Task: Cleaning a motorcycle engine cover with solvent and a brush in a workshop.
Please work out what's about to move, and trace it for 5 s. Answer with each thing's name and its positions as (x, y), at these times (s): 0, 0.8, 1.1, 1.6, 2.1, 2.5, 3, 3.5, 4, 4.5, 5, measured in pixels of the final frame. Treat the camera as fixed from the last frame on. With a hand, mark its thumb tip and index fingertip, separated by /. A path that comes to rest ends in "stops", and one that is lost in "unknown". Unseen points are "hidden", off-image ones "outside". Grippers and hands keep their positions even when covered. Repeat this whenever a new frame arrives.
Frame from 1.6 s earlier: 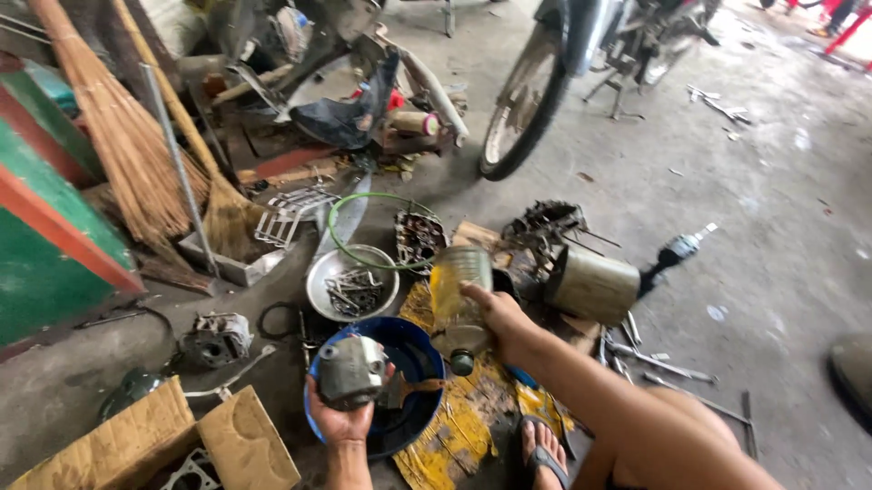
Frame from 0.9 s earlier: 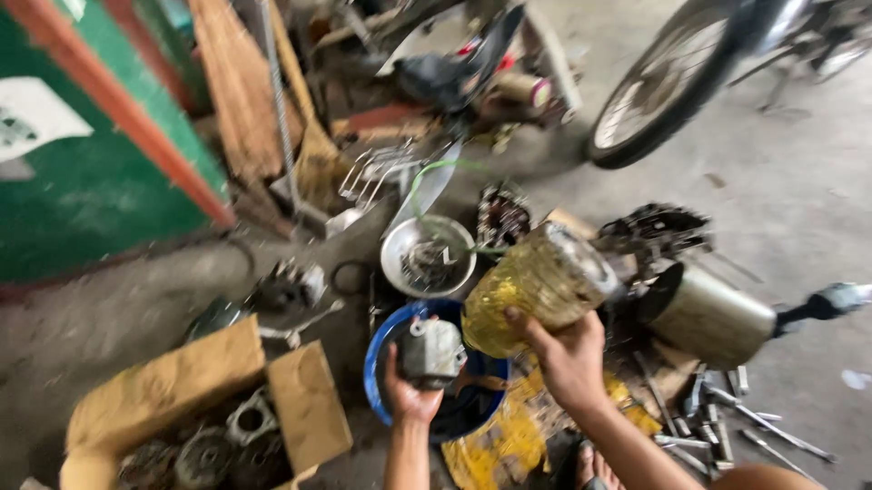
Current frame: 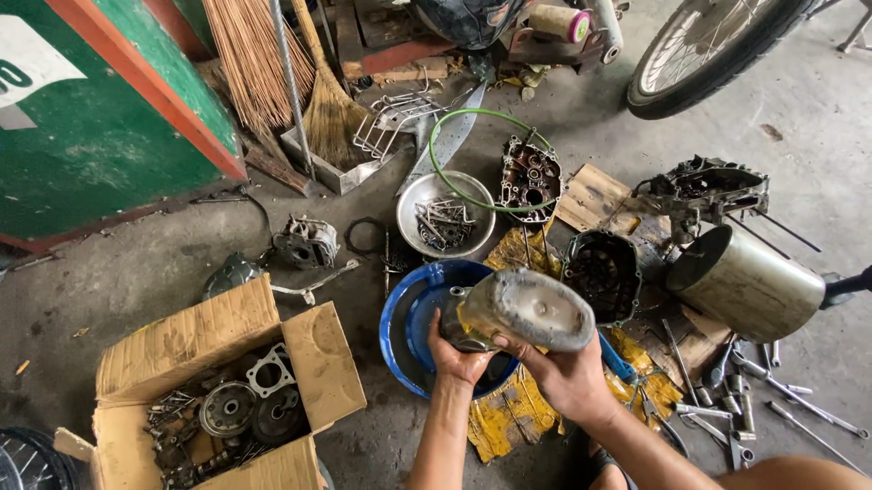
silver metal engine cover: (461, 321) (479, 340) (474, 340) (454, 328) (457, 320) (478, 345) (455, 305) (459, 314) (461, 300) (470, 301) (483, 306)
plastic bottle of yellow solvent: (525, 312) (539, 300) (536, 289) (535, 291) (528, 297) (529, 296) (604, 275) (608, 281) (591, 270) (566, 292) (584, 280)
left hand: (436, 311)/(472, 295) (460, 313)/(485, 304) (437, 318)/(468, 304) (418, 314)/(449, 288) (423, 317)/(453, 302) (457, 318)/(478, 303) (418, 311)/(454, 292) (413, 314)/(462, 291) (416, 301)/(455, 278) (438, 295)/(470, 284) (449, 300)/(474, 290)
right hand: (505, 344)/(517, 304) (514, 329)/(520, 299) (515, 324)/(523, 289) (513, 328)/(517, 293) (506, 332)/(511, 298) (507, 332)/(516, 293) (609, 269)/(614, 267) (628, 271)/(613, 287) (572, 288)/(594, 269) (532, 318)/(550, 293) (549, 305)/(570, 279)

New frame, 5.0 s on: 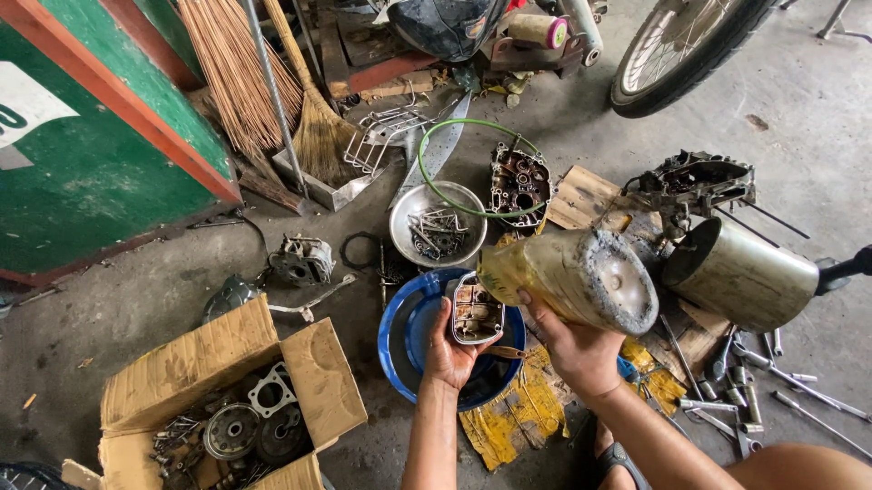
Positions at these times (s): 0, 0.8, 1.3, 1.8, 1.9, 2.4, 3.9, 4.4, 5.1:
silver metal engine cover: (477, 310) (464, 311) (461, 308) (451, 310) (451, 312) (447, 304) (427, 293) (438, 285) (460, 286)
plastic bottle of yellow solvent: (568, 279) (569, 279) (570, 279) (570, 275) (563, 278) (546, 293) (557, 293) (548, 285) (564, 288)
left hand: (443, 306)/(468, 295) (422, 303)/(457, 289) (439, 307)/(448, 293) (408, 294)/(450, 280) (410, 295)/(455, 282) (423, 299)/(438, 282) (379, 300)/(411, 274) (400, 290)/(431, 269) (417, 285)/(457, 271)
right hand: (535, 306)/(556, 279) (534, 306)/(564, 274) (536, 307)/(554, 279) (533, 303)/(567, 272) (526, 306)/(552, 275) (510, 323)/(528, 281) (518, 328)/(527, 303) (510, 322)/(522, 292) (520, 311)/(525, 286)

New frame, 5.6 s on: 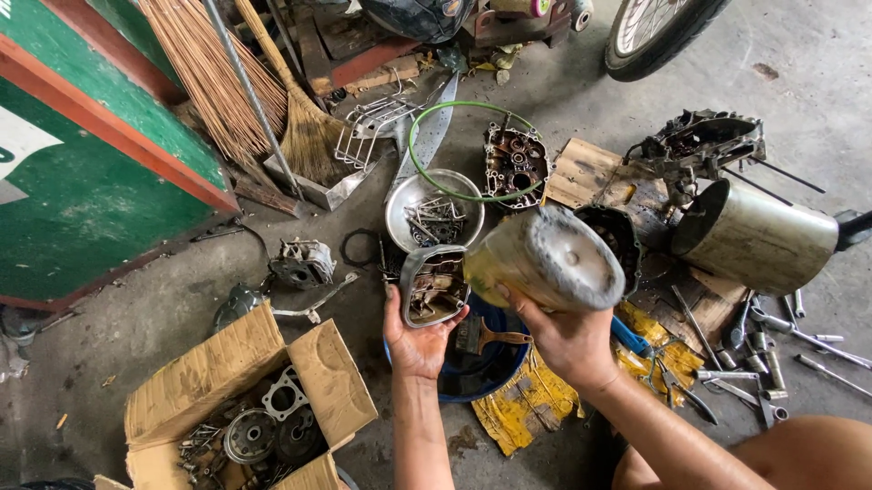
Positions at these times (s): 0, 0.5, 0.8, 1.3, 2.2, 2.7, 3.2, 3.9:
silver metal engine cover: (435, 286) (444, 286) (431, 285) (423, 288) (424, 293) (430, 296) (451, 293) (446, 293)
plastic bottle of yellow solvent: (542, 261) (572, 241) (597, 276) (573, 436) (594, 468) stops
left hand: (389, 291)/(421, 268) (398, 290)/(440, 263) (382, 287)/(428, 258) (373, 300)/(403, 266) (371, 307)/(408, 266) (373, 304)/(425, 266) (399, 316)/(437, 293) (390, 315)/(436, 283)
right hand: (510, 294)/(526, 258) (545, 257)/(565, 233) (593, 273)/(598, 285) (559, 385)/(570, 391) (584, 458)/(588, 452) (490, 366)/(501, 364) (450, 328)/(451, 316) (458, 328)/(461, 320)

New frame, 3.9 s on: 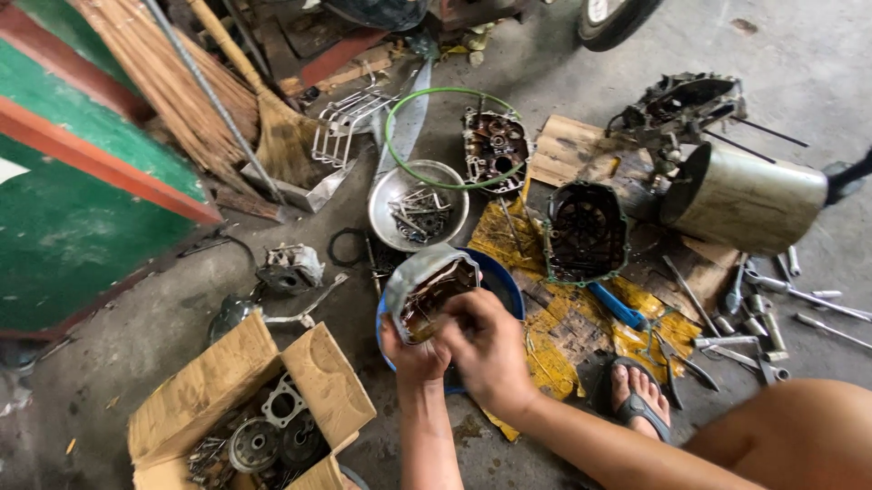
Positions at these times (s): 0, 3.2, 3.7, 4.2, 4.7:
silver metal engine cover: (432, 290) (394, 289) (400, 286) stops
left hand: (377, 318)/(420, 280) (346, 301)/(404, 258) (353, 305)/(390, 264) (355, 302)/(396, 264) (351, 291)/(399, 260)

